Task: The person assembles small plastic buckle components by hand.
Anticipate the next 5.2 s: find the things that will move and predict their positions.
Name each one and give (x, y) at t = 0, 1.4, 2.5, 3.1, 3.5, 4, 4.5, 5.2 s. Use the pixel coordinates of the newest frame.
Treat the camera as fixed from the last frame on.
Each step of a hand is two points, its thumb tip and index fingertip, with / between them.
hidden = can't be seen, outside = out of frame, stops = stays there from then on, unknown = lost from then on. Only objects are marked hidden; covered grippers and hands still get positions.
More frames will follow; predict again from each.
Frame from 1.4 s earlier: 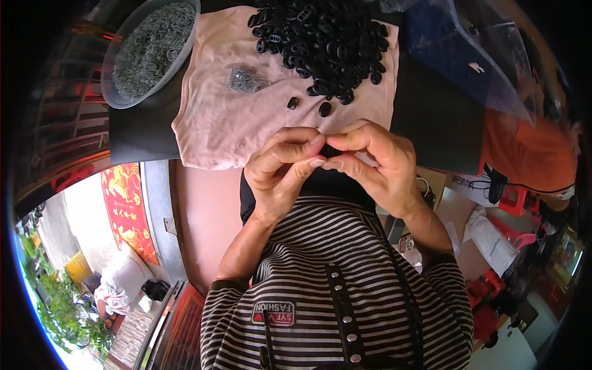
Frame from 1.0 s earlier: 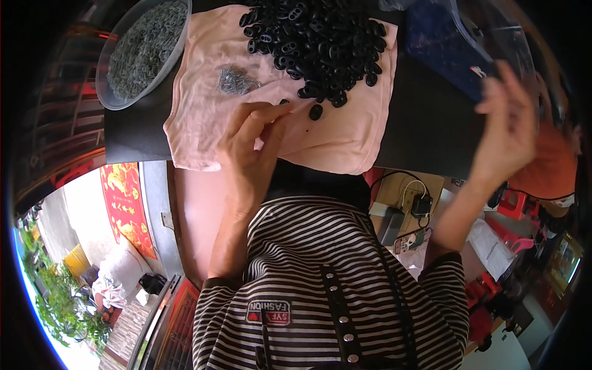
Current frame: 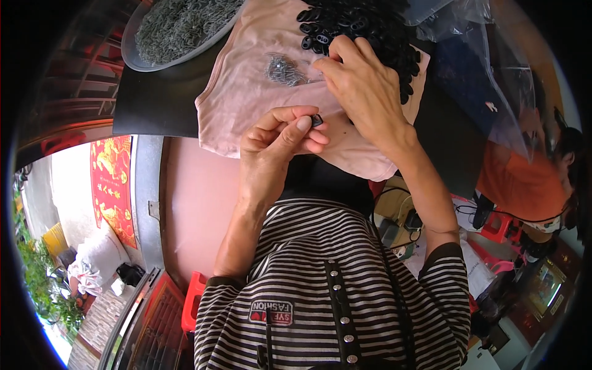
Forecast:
small black buckle insert: (315, 120) (330, 113) (333, 110) (330, 126) (324, 118) (324, 121) (321, 119) (326, 120)
small metal spring: hidden (342, 110) (341, 110) (335, 126) (331, 118) (333, 122) (330, 117) (334, 119)
black oval buckle shell: hidden hidden hidden hidden hidden (344, 70) (343, 99) (352, 115)
left hand: (303, 121)/(312, 112) (324, 116)/(325, 101) (328, 115)/(317, 91) (324, 127)/(330, 122) (320, 119)/(322, 118) (323, 123)/(324, 118) (317, 121)/(319, 115) (320, 123)/(326, 117)
right hand: (335, 77)/(327, 67) (356, 110)/(353, 102) (350, 112)/(349, 98) (348, 131)/(345, 122) (356, 110)/(349, 96) (342, 71)/(353, 63) (361, 97)/(348, 91) (364, 116)/(355, 103)

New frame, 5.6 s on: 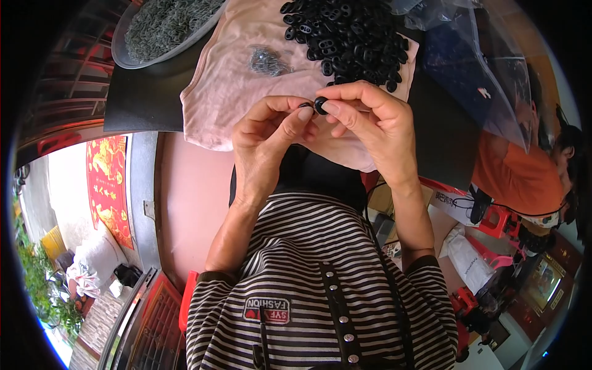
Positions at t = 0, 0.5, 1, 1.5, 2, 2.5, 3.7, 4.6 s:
black oval buckle shell: (321, 105) (316, 105) (317, 104) (319, 102) (312, 104) (312, 106) (338, 135) (390, 99)
left hand: (304, 110)/(306, 105) (299, 110)/(306, 102) (298, 110)/(302, 106) (296, 110)/(301, 107) (296, 111)/(305, 106) (300, 112)/(307, 107) (326, 148)/(329, 129) (311, 125)/(311, 103)
right hand: (331, 108)/(325, 91) (327, 110)/(322, 94) (329, 106)/(325, 93) (329, 109)/(327, 93) (326, 109)/(321, 96) (326, 109)/(321, 96) (343, 148)/(345, 124) (395, 107)/(399, 90)

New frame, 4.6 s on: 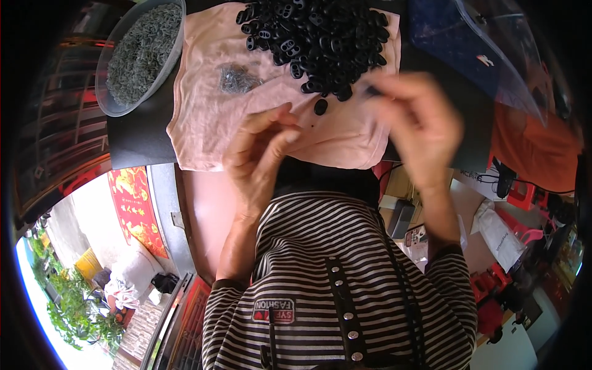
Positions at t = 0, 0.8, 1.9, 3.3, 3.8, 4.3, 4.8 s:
small black buckle insert: hidden hidden hidden (319, 112) (307, 137) (285, 132) (273, 134)
left hand: (293, 136)/(288, 112) (280, 79)/(279, 69) (295, 123)/(297, 111) (302, 122)/(306, 106) (302, 143)/(304, 136) (281, 140)/(287, 130) (271, 140)/(274, 130)
right hand: (380, 100)/(381, 79) (526, 64)/(529, 55) (351, 106)/(361, 89) (336, 115)/(338, 108) (355, 121)/(354, 115) (274, 54)/(276, 50) (267, 61)/(272, 58)

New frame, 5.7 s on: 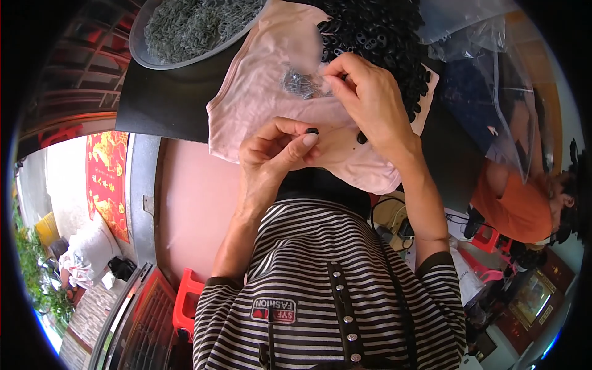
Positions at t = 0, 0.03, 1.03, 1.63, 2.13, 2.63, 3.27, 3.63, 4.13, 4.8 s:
small black buckle insert: (312, 131) (311, 131) (323, 122) (331, 121) (331, 123) (331, 124) (337, 116) (340, 123) (340, 137) (343, 151)
small metal spring: hidden hidden (333, 122) (343, 123) (343, 126) (342, 128) (348, 120) (349, 124) (347, 139) (352, 155)
left hand: (309, 137)/(309, 131) (309, 137)/(309, 130) (319, 127)/(325, 121) (323, 124)/(332, 119) (323, 125)/(331, 120) (322, 126)/(329, 121) (330, 119)/(337, 120) (333, 124)/(338, 121) (339, 142)/(342, 139) (344, 156)/(342, 151)
right hand: (332, 79)/(340, 78) (332, 79)/(341, 78) (345, 129)/(345, 118) (354, 127)/(355, 118) (355, 129)/(356, 122) (353, 133)/(356, 124) (356, 127)/(353, 116) (360, 126)/(361, 119) (359, 147)/(361, 140) (373, 141)/(375, 128)

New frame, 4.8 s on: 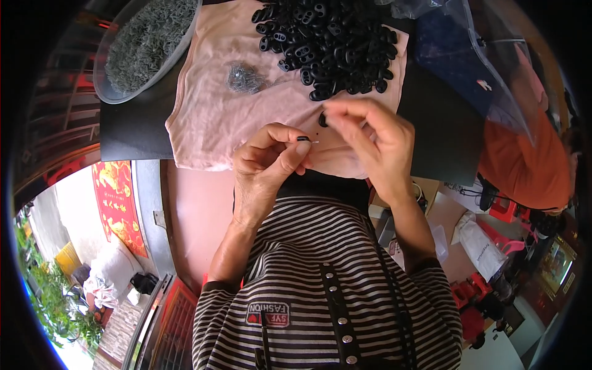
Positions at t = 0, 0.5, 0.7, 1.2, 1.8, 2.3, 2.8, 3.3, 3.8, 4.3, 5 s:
small black buckle insert: (303, 139) (298, 136) (297, 136) (282, 124) (287, 117) (290, 117) (299, 114) hidden hidden hidden hidden
small metal spring: (314, 142) (310, 137) (308, 137) (293, 123) (296, 118) hidden hidden hidden hidden hidden hidden
black oval buckle shell: (319, 94) (310, 76) (312, 81) (314, 106) (304, 115) (298, 116) (305, 113) (311, 111) (323, 131) (344, 136) (389, 129)
left hand: (303, 144)/(303, 138) (298, 142)/(299, 136) (296, 141)/(297, 135) (279, 131)/(282, 127) (282, 125)/(286, 119) (282, 124)/(291, 113) (292, 119)/(304, 112) (298, 113)/(308, 102) (314, 148)/(311, 124) (333, 155)/(334, 132) (336, 151)/(334, 124)
right hand: (335, 121)/(333, 106) (315, 88)/(319, 71) (316, 87)/(315, 76) (326, 103)/(319, 92) (318, 119)/(308, 101) (316, 120)/(306, 101) (326, 113)/(315, 98) (315, 129)/(317, 99) (331, 143)/(326, 116) (353, 149)/(352, 125) (384, 144)/(394, 122)

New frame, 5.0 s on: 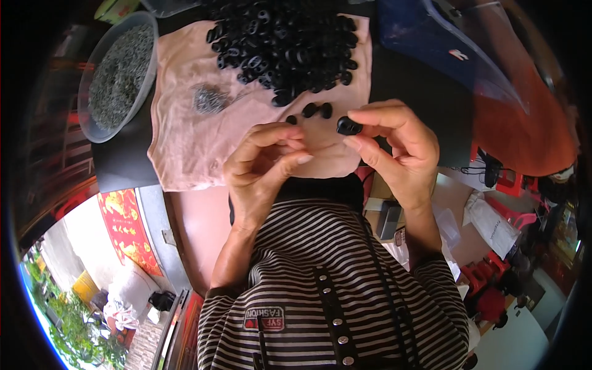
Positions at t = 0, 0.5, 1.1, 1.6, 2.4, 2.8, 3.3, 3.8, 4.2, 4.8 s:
black oval buckle shell: (349, 126) (515, 48) hidden hidden hidden hidden hidden hidden hidden hidden
small black buckle insert: hidden hidden hidden hidden (257, 133) (254, 136) (240, 130) (247, 117) (250, 117) (253, 116)
left hand: (304, 156)/(296, 131) (269, 131)/(269, 118) (270, 106)/(265, 95) (231, 93)/(227, 78) (254, 142)/(251, 132) (246, 145)/(245, 135) (234, 136)/(238, 125) (238, 125)/(246, 117) (239, 126)/(246, 117) (246, 124)/(254, 115)
right hand: (348, 141)/(352, 117) (515, 57)/(519, 52) (326, 104)/(327, 95) (308, 107)/(305, 99) (254, 92)/(259, 89) (249, 89)/(250, 87) (249, 90)/(246, 84) (264, 111)/(260, 105) (265, 112)/(262, 106) (268, 117)/(262, 102)

